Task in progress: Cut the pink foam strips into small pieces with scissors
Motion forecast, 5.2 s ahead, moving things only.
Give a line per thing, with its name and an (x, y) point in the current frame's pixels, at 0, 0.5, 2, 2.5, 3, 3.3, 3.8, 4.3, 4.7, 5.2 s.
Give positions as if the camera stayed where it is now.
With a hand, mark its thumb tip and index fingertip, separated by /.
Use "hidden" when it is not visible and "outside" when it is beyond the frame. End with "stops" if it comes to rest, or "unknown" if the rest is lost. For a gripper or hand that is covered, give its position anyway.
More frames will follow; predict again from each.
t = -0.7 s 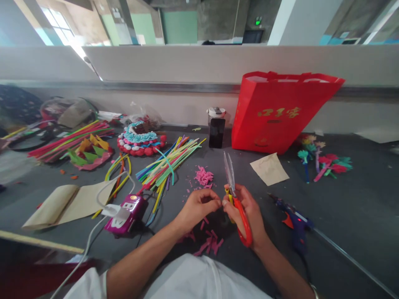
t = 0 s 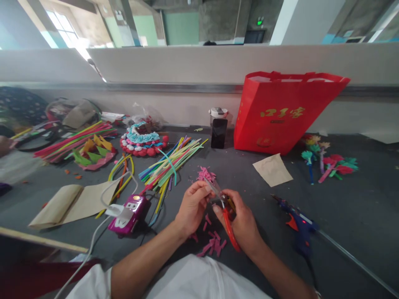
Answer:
red and yellow handled scissors: (224, 208) (222, 208) (222, 210) (224, 211) (234, 201) (236, 200) (238, 200) (229, 204) (223, 206) (223, 205)
short pink foam strip: (208, 187) (206, 188) (205, 187) (208, 187) (217, 195) hidden hidden hidden hidden hidden
left hand: (211, 188)/(210, 189) (213, 190)/(210, 190) (211, 190)/(209, 191) (211, 190)/(209, 191) (216, 199)/(216, 201) (221, 207)/(223, 210) (221, 206)/(222, 209) (207, 186)/(208, 189) (209, 188)/(211, 189) (209, 187)/(211, 191)
right hand: (217, 207)/(222, 194) (216, 209)/(219, 197) (215, 209)/(218, 198) (215, 210)/(218, 201) (223, 203)/(229, 192) (225, 201)/(229, 190) (225, 204)/(230, 190) (227, 205)/(228, 191) (224, 207)/(222, 194) (222, 205)/(222, 195)

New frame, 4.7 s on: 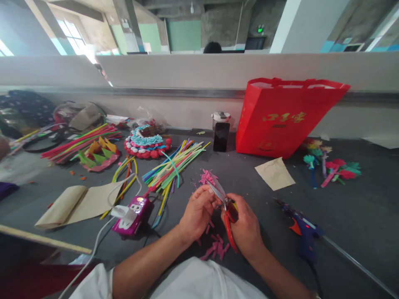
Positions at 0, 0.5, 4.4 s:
red and yellow handled scissors: (226, 208) (227, 207) (259, 219)
right hand: (227, 210)/(226, 197) (226, 207)/(225, 197) (339, 280)/(331, 266)

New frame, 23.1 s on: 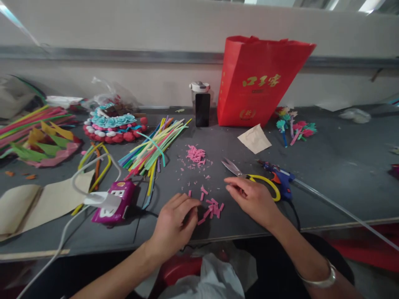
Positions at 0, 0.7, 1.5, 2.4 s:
red and yellow handled scissors: (246, 178) (246, 178) (244, 179) (234, 183)
left hand: (195, 211)/(204, 207) (201, 193)/(207, 193) (190, 181)/(190, 183) (193, 172)/(190, 176)
right hand: (230, 187)/(225, 182) (208, 192)/(209, 196) (240, 187)/(246, 172) (233, 191)/(230, 171)

